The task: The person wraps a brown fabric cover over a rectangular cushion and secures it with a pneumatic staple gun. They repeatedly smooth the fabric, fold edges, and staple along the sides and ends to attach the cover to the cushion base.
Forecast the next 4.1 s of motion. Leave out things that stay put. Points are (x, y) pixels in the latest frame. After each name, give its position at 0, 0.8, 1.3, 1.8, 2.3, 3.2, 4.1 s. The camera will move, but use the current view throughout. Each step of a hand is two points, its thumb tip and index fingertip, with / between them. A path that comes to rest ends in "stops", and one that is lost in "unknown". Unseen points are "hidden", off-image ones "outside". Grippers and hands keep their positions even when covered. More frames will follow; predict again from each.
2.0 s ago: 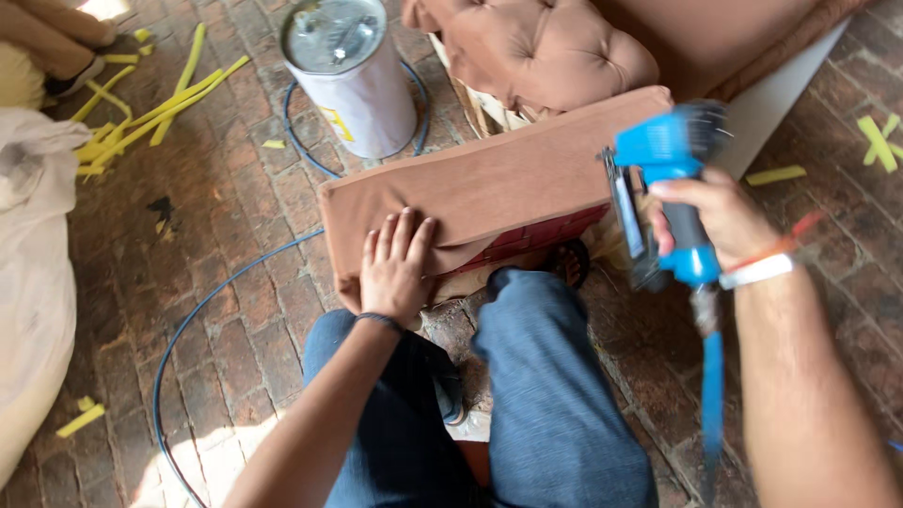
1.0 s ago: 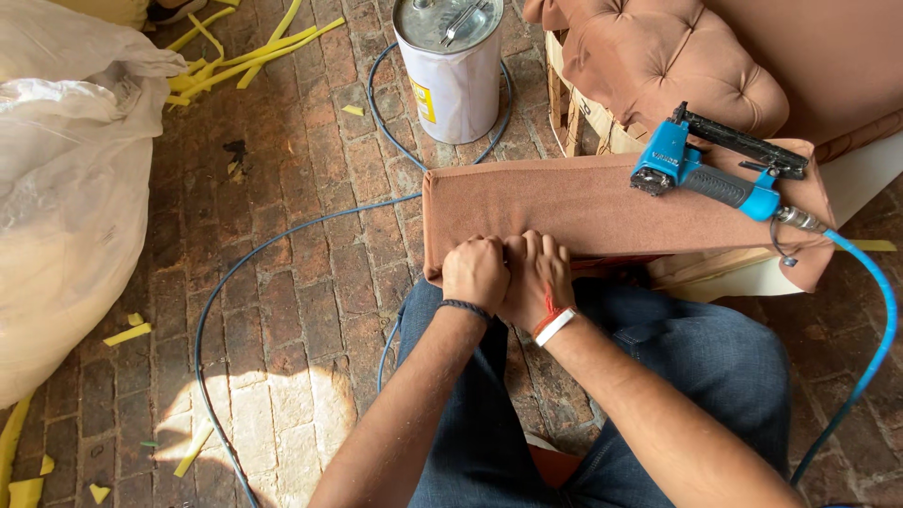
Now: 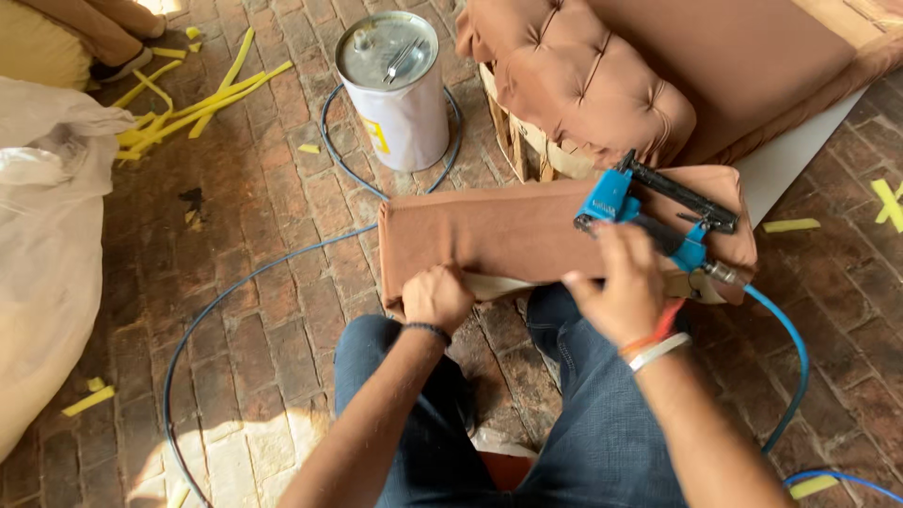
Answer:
blue pneumatic staple gun: (653, 222) (632, 151) stops
left hand: (459, 283)/(455, 281) (479, 287)/(470, 269) (466, 282)/(463, 264) (469, 254)/(462, 253) (474, 279)/(471, 273) (483, 280)/(491, 230) (483, 280)/(497, 230)
right hand: (552, 284)/(573, 231) (590, 219)/(607, 162) (501, 287)/(487, 265) (495, 263)/(484, 246) (491, 275)/(488, 266) (493, 290)/(497, 295) (509, 267)/(514, 272)

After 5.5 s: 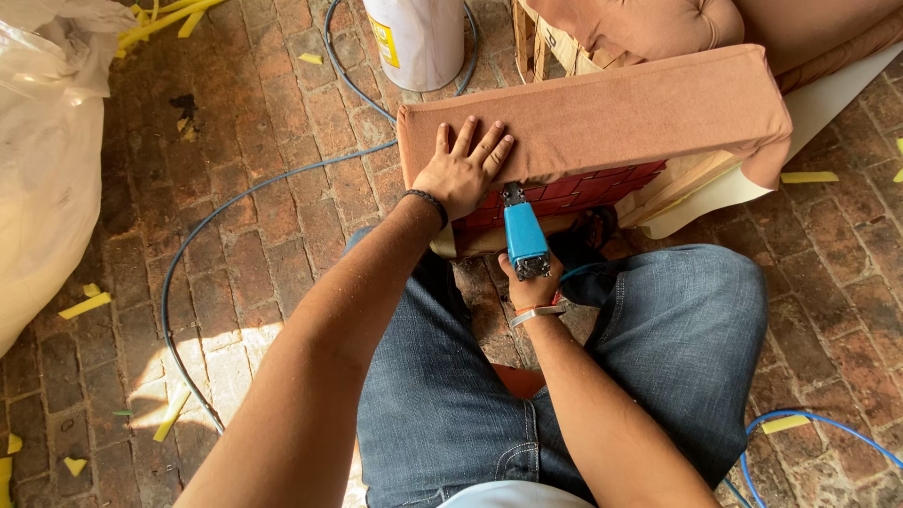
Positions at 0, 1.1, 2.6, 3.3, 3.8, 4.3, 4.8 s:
blue pneumatic staple gun: (525, 237) (458, 253) (576, 230) (543, 234) (609, 212) (676, 258) (689, 252)
left hand: (485, 178)/(509, 134) (439, 204)/(452, 153) (521, 192)/(546, 144) (470, 187)/(509, 135) (490, 196)/(504, 143) (595, 261)/(603, 194) (582, 272)/(587, 256)
right hand: (497, 247)/(513, 245) (452, 258)/(462, 231) (536, 245)/(547, 249) (514, 250)/(530, 232) (577, 226)/(580, 208) (672, 255)/(637, 228) (670, 257)/(635, 244)

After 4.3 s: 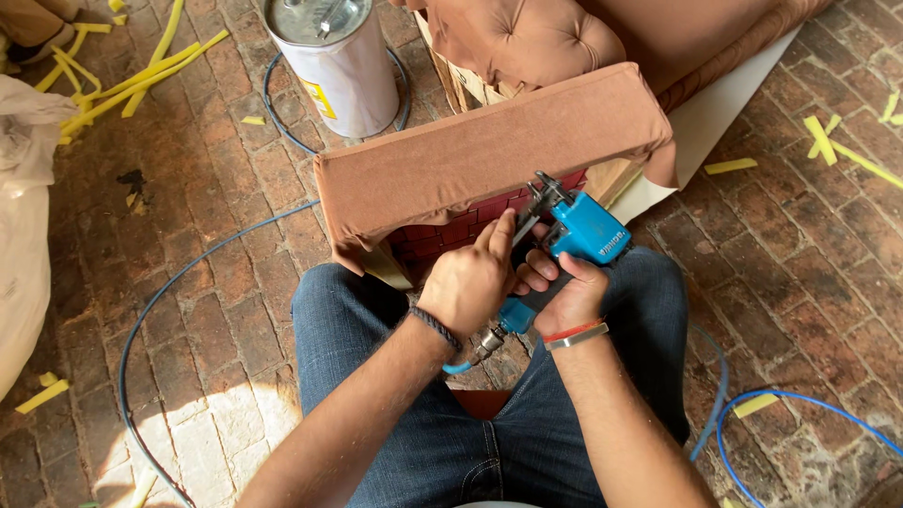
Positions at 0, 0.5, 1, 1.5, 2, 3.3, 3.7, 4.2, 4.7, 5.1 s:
blue pneumatic staple gun: (557, 257) (549, 251) (537, 247) (616, 14) outside stops
rectangular cushion with brown fabric cover: (491, 167) (491, 167) (491, 167) (485, 164) (467, 158) (494, 150) (494, 149) (494, 147) (390, 131) (342, 153)
left hand: (509, 271)/(502, 207) (484, 283)/(492, 267) (477, 240)/(502, 284) (451, 165)/(428, 135) (449, 164)/(417, 133) (389, 235)/(323, 192) (386, 234)/(323, 194) (383, 238)/(322, 194) (309, 212)/(253, 152) (378, 163)/(383, 117)
right hand: (573, 254)/(544, 234) (574, 257)/(545, 249) (552, 250)/(523, 243) (632, 54)/outside (526, 41)/(502, 2) (474, 129)/(478, 109) (488, 183)/(482, 199) (460, 171)/(454, 173) (495, 147)/(476, 141) (513, 137)/(490, 130)

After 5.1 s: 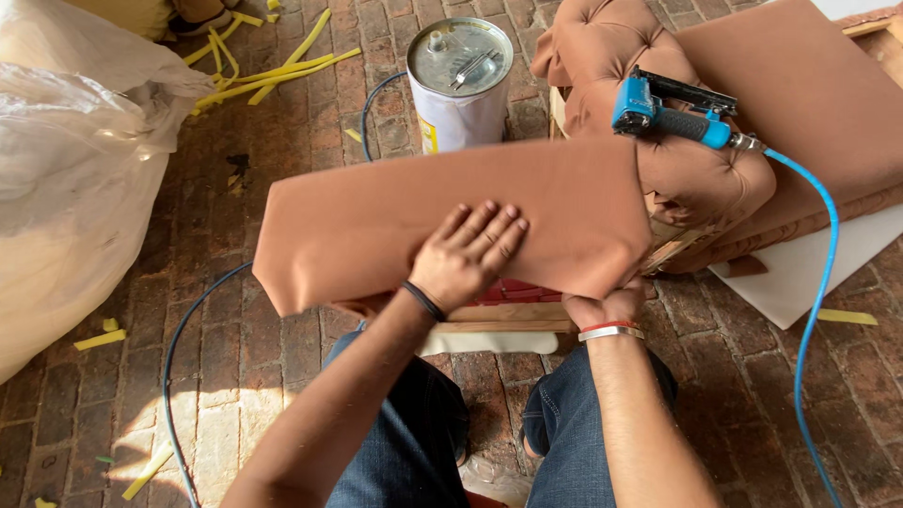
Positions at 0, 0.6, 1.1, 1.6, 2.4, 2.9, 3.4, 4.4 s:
rectangular cushion with brown fabric cover: (459, 229) (551, 260) (554, 265) (565, 261) (577, 288) (576, 302) (578, 303) (571, 258)
left hand: (497, 257)/(520, 219) (515, 309)/(546, 258) (529, 284)/(536, 278) (556, 286)/(554, 287) (579, 325)/(566, 320) (614, 286)/(646, 249) (595, 339)/(621, 295) (560, 311)/(599, 247)
right hand: (630, 249)/(606, 234) (784, 277)/(724, 230) (628, 331)/(661, 296) (603, 291)/(590, 286) (596, 357)/(588, 352) (589, 377)/(586, 375) (568, 377)/(562, 379) (552, 307)/(550, 312)

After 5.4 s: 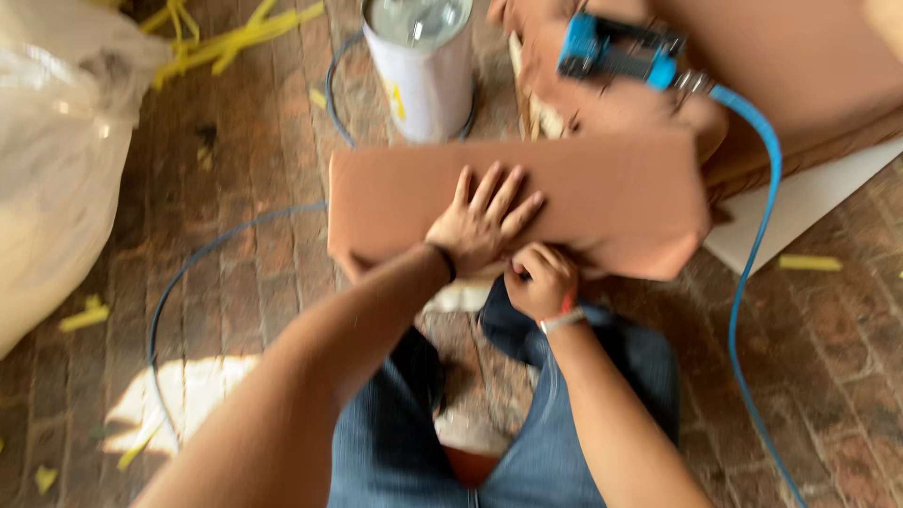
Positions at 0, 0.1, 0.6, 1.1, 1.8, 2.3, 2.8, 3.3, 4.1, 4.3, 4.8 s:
blue pneumatic staple gun: (621, 56) (621, 56) (616, 57) (656, 233) (528, 309) (512, 311) (580, 316) (589, 359) (603, 386) (579, 380) (596, 353)
rectangular cushion with brown fabric cover: (515, 205) (513, 207) (508, 205) (508, 213) (516, 214) (517, 216) (516, 210) (514, 230) stops
left hand: (514, 260)/(541, 193) (520, 259)/(538, 193) (508, 239)/(534, 196) (509, 235)/(537, 191) (506, 236)/(543, 194) (503, 236)/(543, 196) (499, 231)/(543, 192) (528, 325)/(535, 276) (523, 433)/(526, 380) (531, 382)/(541, 379) (516, 316)/(527, 343)
right hand: (516, 249)/(520, 256) (552, 217)/(558, 220) (585, 118)/(624, 26) (620, 241)/(657, 216) (500, 311)/(519, 304) (495, 315)/(525, 289) (561, 322)/(570, 292) (606, 361)/(584, 315) (623, 380)/(598, 361) (603, 381)/(582, 382) (592, 361)/(569, 318)

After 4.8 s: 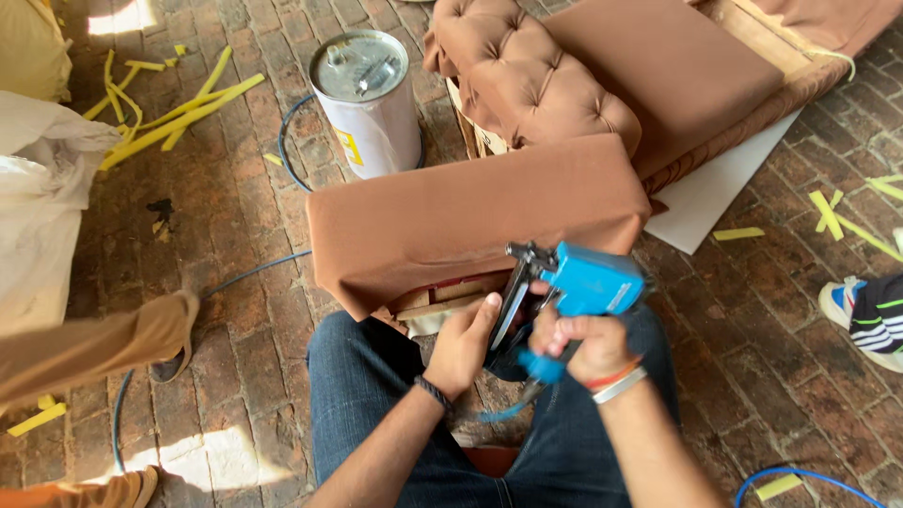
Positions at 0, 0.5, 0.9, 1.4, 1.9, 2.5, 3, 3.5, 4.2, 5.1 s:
blue pneumatic staple gun: (564, 299) (553, 72) (543, 81) (551, 82) stops
rectangular cushion with brown fabric cover: (477, 223) (478, 214) (470, 211) (472, 231) (425, 239) (428, 251) (428, 254) (427, 252) (416, 241) (432, 237)
left hand: (493, 300)/(507, 326) (442, 212)/(419, 169) (451, 196)/(422, 172) (325, 189)/(346, 200) (247, 224)/(265, 225) (500, 262)/(513, 216) (501, 249)/(501, 246) (524, 262)/(508, 256) (503, 249)/(494, 241) (448, 188)/(456, 196)
right hand: (565, 319)/(539, 290) (563, 127)/(556, 61) (551, 121)/(536, 80) (648, 206)/(629, 205) (592, 188)/(569, 190) (538, 246)/(585, 191) (545, 234)/(532, 231) (534, 259)/(532, 244) (514, 240)/(514, 232) (513, 259)/(510, 261)

